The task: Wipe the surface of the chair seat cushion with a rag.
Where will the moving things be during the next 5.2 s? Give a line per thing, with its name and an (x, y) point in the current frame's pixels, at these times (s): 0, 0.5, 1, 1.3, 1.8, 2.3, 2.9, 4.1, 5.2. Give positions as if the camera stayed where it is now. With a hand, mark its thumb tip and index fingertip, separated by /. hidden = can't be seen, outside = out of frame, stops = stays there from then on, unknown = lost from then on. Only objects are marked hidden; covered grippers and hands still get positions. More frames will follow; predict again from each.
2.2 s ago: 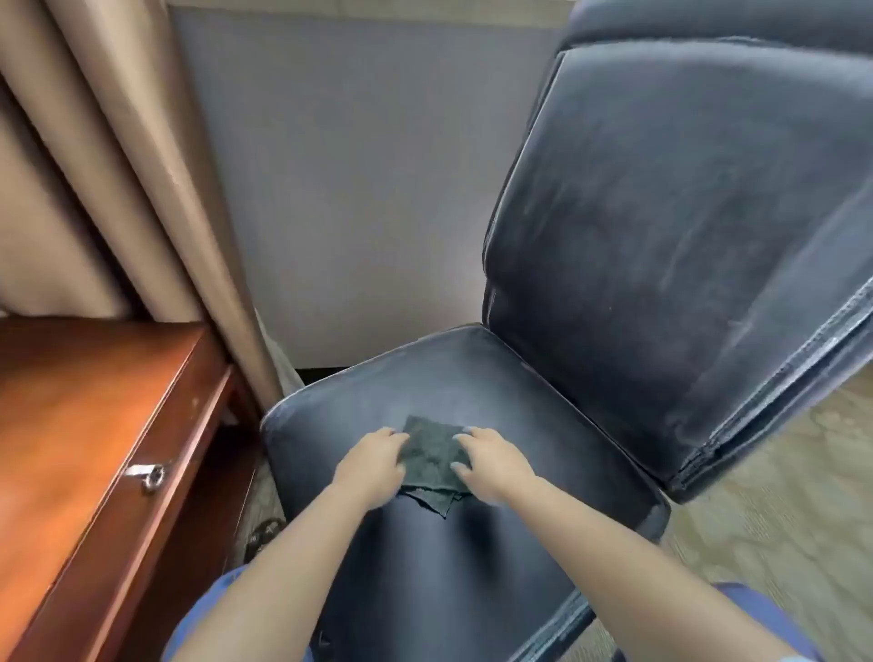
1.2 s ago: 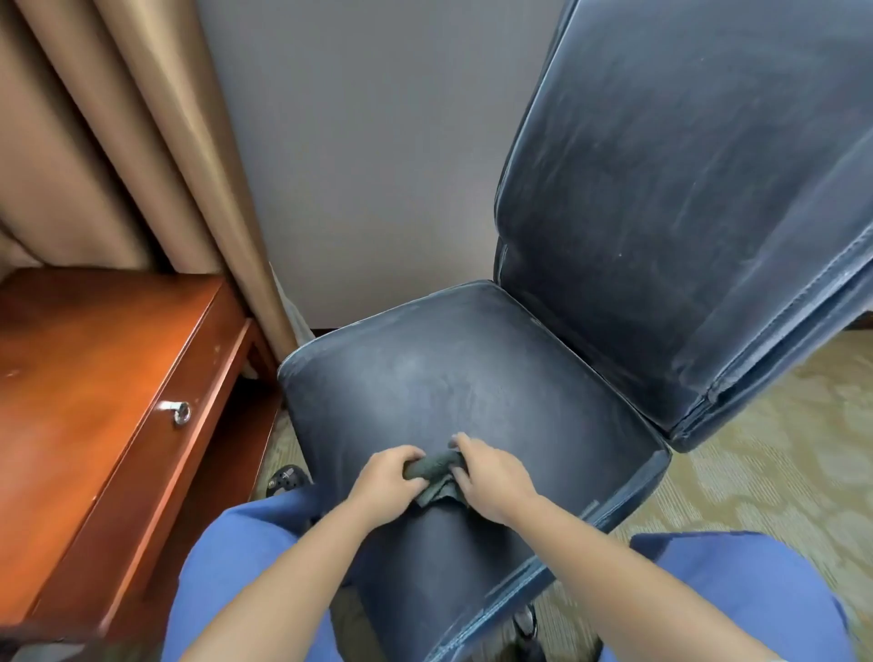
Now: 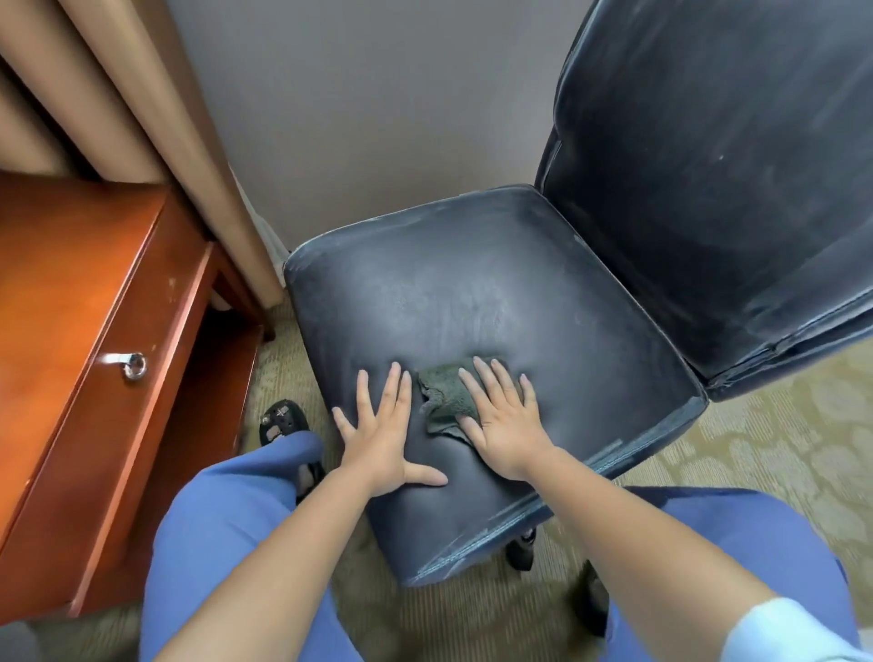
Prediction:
dark green rag: (447, 399) (454, 401) (458, 469) (441, 509) (444, 515) (501, 509) (492, 498) (431, 505) (415, 601)
left hand: (451, 479)/(401, 371) (434, 457)/(408, 381) (379, 473)/(412, 418) (377, 479)/(415, 419) (381, 483)/(420, 423) (383, 484)/(420, 424) (378, 473)/(413, 420) (355, 480)/(402, 423) (367, 499)/(417, 437)
right hand: (465, 416)/(461, 364) (483, 411)/(450, 372) (471, 496)/(460, 476) (432, 574)/(414, 558) (446, 552)/(434, 533) (506, 536)/(480, 533) (504, 518)/(470, 520) (454, 555)/(412, 537) (420, 628)/(396, 590)

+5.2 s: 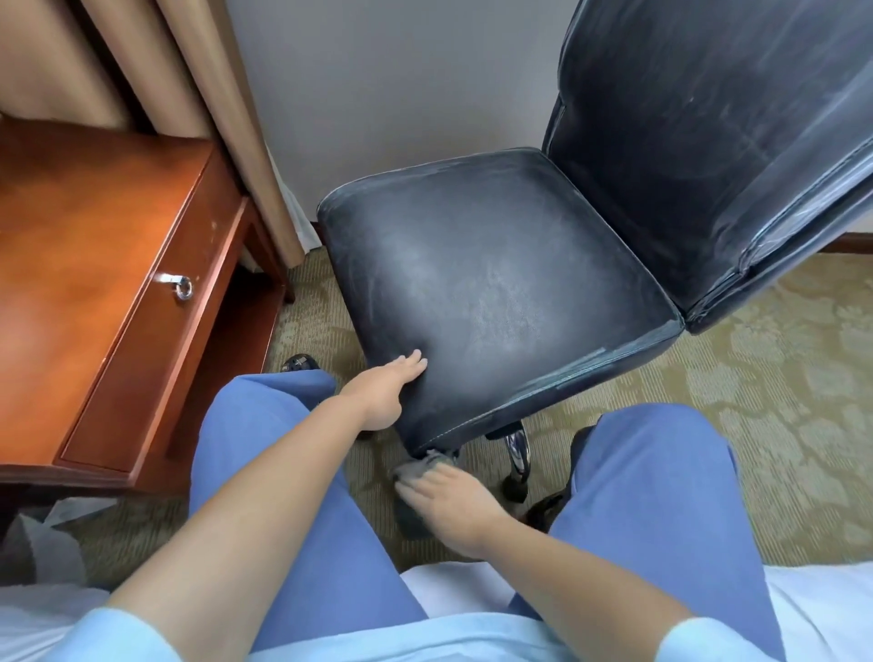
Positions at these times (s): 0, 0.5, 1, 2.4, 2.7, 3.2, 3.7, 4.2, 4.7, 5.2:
dark green rag: (417, 489) (424, 454) (432, 411) (447, 407) (487, 373) (501, 365) (452, 416) (435, 433) (464, 400) (463, 407)
left hand: (379, 396)/(423, 350) (384, 387)/(417, 348) (376, 387)/(412, 349) (415, 376)/(425, 354) (423, 377)/(431, 357) (423, 380)/(434, 360) (425, 382)/(434, 361) (427, 379)/(434, 360) (428, 380)/(436, 358) (446, 375)/(443, 358)
right hand: (420, 509)/(401, 480) (473, 464)/(435, 443) (448, 405)/(465, 377) (481, 389)/(518, 383) (516, 372)/(545, 364) (534, 348)/(571, 344) (488, 385)/(532, 386) (435, 434)/(470, 432) (463, 413)/(499, 397) (513, 357)/(516, 329)

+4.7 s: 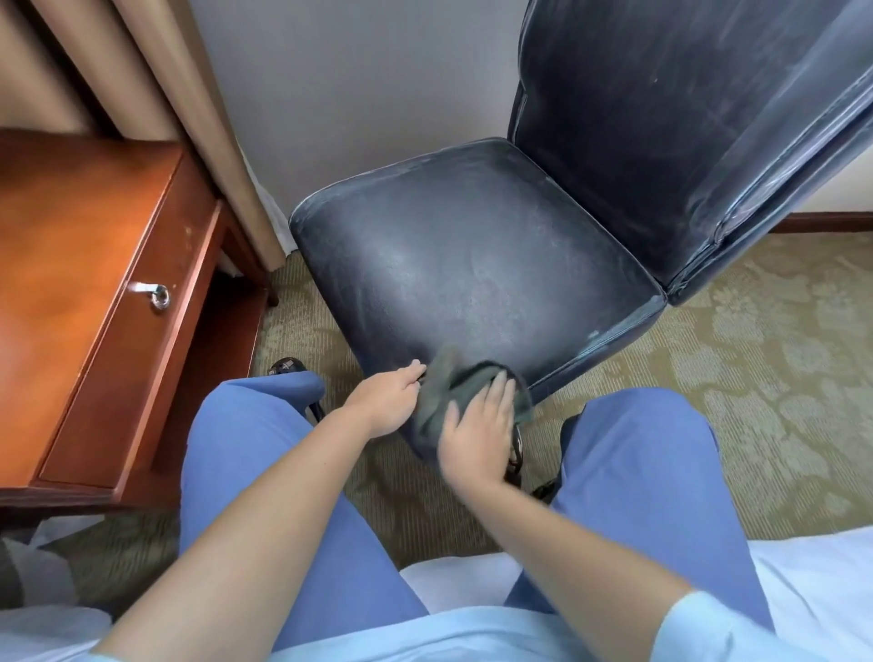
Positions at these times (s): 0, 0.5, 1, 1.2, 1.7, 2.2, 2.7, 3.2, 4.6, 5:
dark green rag: (453, 396) (452, 403) (484, 260) (490, 217) (456, 326) (443, 293) (437, 299) (406, 298) (548, 328) (540, 330)
left hand: (415, 377)/(423, 355) (433, 372)/(430, 355) (394, 227)/(403, 219) (385, 237)/(401, 231) (399, 374)/(399, 364) (407, 337)/(416, 296) (392, 338)/(372, 319) (371, 302)/(373, 316) (520, 336)/(528, 322) (515, 336)/(505, 331)
right hand: (453, 409)/(488, 390) (499, 350)/(501, 322) (581, 212)/(573, 201) (570, 231)/(561, 218) (542, 366)/(538, 369) (480, 323)/(472, 299) (516, 302)/(512, 297) (426, 301)/(413, 285) (545, 339)/(546, 336) (526, 354)/(531, 344)

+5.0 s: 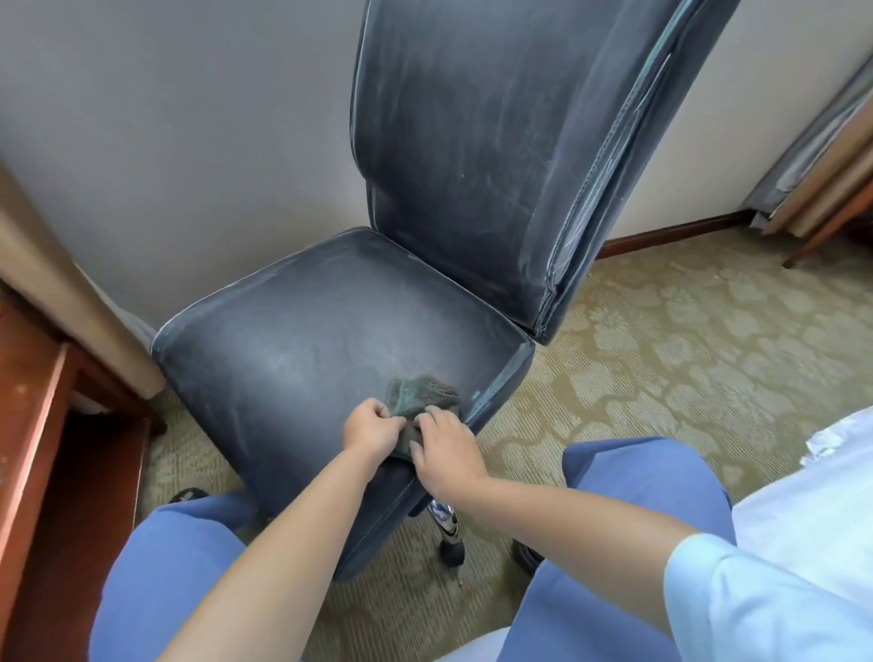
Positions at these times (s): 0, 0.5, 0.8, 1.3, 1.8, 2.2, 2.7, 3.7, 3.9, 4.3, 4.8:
dark green rag: (419, 408) (411, 414) (438, 412) (481, 372) (495, 358) (463, 409) (453, 431) (439, 410) (372, 476) (420, 423) (321, 510)
left hand: (399, 419)/(383, 420) (376, 427)/(372, 406) (390, 416)/(410, 391) (429, 388)/(430, 361) (431, 392)/(434, 368) (426, 396)/(434, 372) (411, 410)/(431, 386) (340, 439)/(364, 417) (321, 447)/(363, 417) (294, 462)/(345, 426) (295, 457)/(335, 421)
right hand: (411, 436)/(416, 423) (401, 435)/(400, 411) (421, 429)/(436, 400) (464, 384)/(488, 364) (481, 372)/(506, 356) (444, 422)/(477, 405) (410, 475)/(434, 452) (432, 425)/(446, 396) (360, 527)/(358, 492) (421, 447)/(419, 414) (348, 531)/(328, 503)

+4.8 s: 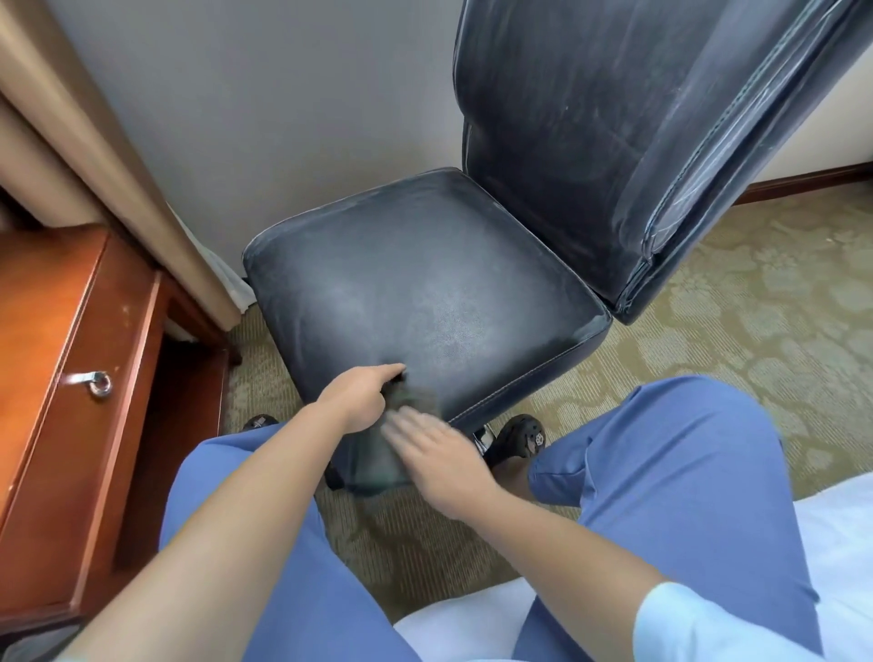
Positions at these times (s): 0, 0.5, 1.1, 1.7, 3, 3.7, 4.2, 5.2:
dark green rag: (387, 440) (503, 362) (568, 326) (593, 307) (586, 293) (586, 297) (588, 303) (565, 276)
left hand: (365, 387)/(403, 357) (435, 389)/(436, 360) (508, 379)/(504, 330) (544, 369)/(538, 306) (560, 344)/(546, 298) (554, 340)/(547, 286) (548, 337)/(545, 278) (544, 342)/(535, 274)
right hand: (413, 461)/(393, 434) (491, 378)/(508, 348) (551, 333)/(582, 318) (583, 313)/(609, 301) (576, 309)/(586, 283) (577, 310)/(589, 283) (583, 315)/(596, 291) (561, 287)/(573, 264)

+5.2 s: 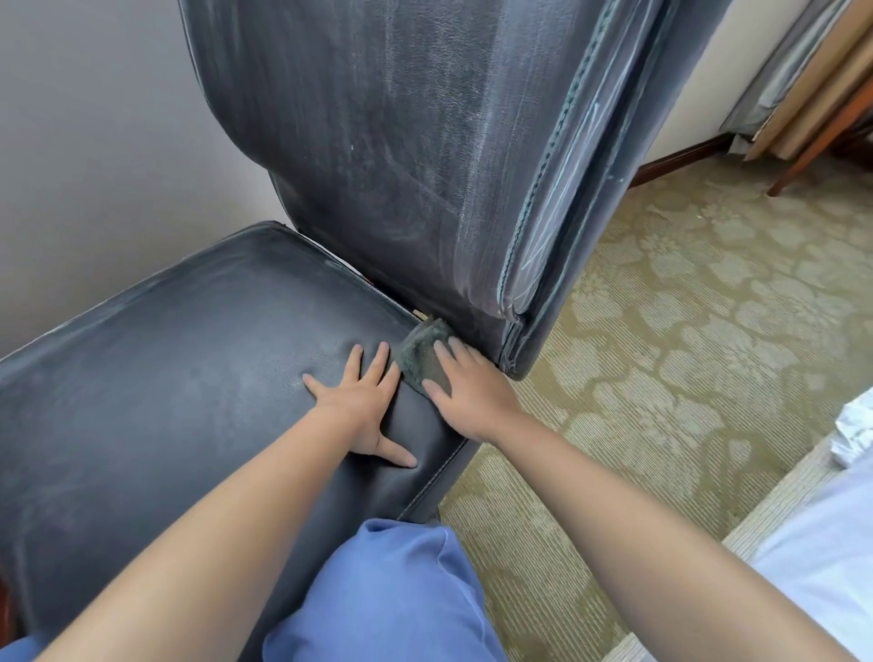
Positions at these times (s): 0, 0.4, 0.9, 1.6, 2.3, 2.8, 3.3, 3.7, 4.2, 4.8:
dark green rag: (431, 358) (438, 364) (451, 399) (450, 380) (439, 382) (393, 326) (383, 318) (373, 315) (362, 315) (350, 299)
left hand: (416, 466)/(395, 360) (417, 466)/(399, 358) (418, 466)/(401, 359) (413, 469)/(402, 363) (410, 460)/(399, 364) (391, 404)/(362, 331) (354, 359)/(360, 335) (351, 357)/(358, 333) (347, 354)/(339, 330) (324, 350)/(325, 314)
right hand: (427, 377)/(440, 336) (440, 381)/(453, 342) (445, 426)/(457, 382) (448, 405)/(454, 366) (431, 406)/(441, 365) (396, 336)/(411, 308) (389, 327)/(404, 301) (378, 329)/(387, 297) (361, 332)/(364, 298) (353, 316)/(358, 283)

